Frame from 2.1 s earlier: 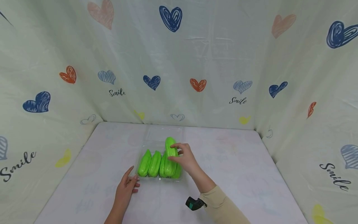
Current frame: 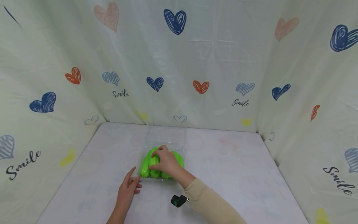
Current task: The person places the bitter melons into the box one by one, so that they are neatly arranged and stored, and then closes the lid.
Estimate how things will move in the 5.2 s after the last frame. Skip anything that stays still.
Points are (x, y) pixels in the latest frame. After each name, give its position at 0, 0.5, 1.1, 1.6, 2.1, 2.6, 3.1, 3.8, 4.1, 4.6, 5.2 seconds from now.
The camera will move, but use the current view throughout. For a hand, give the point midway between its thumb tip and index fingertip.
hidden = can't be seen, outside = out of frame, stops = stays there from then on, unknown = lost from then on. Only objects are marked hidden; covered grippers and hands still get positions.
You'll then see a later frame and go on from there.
left hand: (134, 173) (135, 173) (134, 173) (135, 173) (129, 170) (129, 158) (135, 146) (138, 141) (140, 142) (141, 145) (141, 145)
right hand: (147, 165) (146, 165) (145, 167) (145, 167) (150, 160) (160, 151) (172, 144) (183, 143) (185, 144) (185, 147) (184, 147)

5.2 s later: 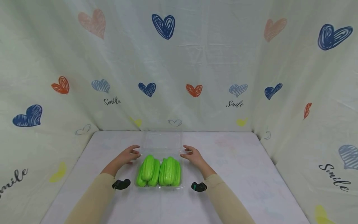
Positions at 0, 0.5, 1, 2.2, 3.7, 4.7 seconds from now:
left hand: (136, 152) (136, 152) (137, 152) (136, 151) (136, 139) (131, 148)
right hand: (180, 152) (180, 151) (180, 151) (180, 150) (181, 140) (183, 146)

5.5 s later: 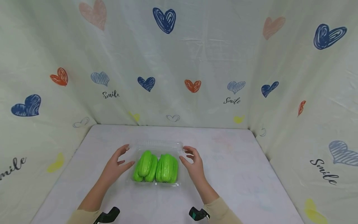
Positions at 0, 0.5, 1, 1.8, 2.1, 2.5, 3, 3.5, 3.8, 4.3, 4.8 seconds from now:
left hand: (128, 154) (126, 162) (126, 167) (127, 172) (126, 173) (124, 173) (124, 174) (124, 176) (124, 180) (125, 181) (125, 183)
right hand: (180, 153) (178, 161) (177, 168) (177, 176) (177, 178) (178, 178) stops

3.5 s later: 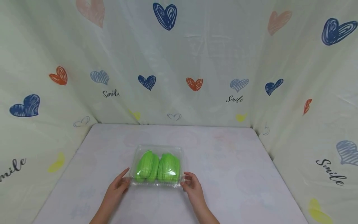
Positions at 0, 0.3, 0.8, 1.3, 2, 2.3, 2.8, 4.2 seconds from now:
green bitter melon: (145, 164) (145, 164) (145, 165) (145, 166) (151, 162) (155, 160) (161, 157) (170, 152)
clear plastic box with hinged lid: (157, 166) (157, 166) (157, 167) (157, 167) (164, 163) (167, 160) (174, 157) (180, 153)
left hand: (125, 176) (125, 180) (126, 181) (126, 183) (135, 179) (139, 177) (146, 174) (153, 165)
right hand: (180, 180) (181, 180) (180, 181) (180, 181) (187, 177) (190, 175) (196, 171) (203, 165)

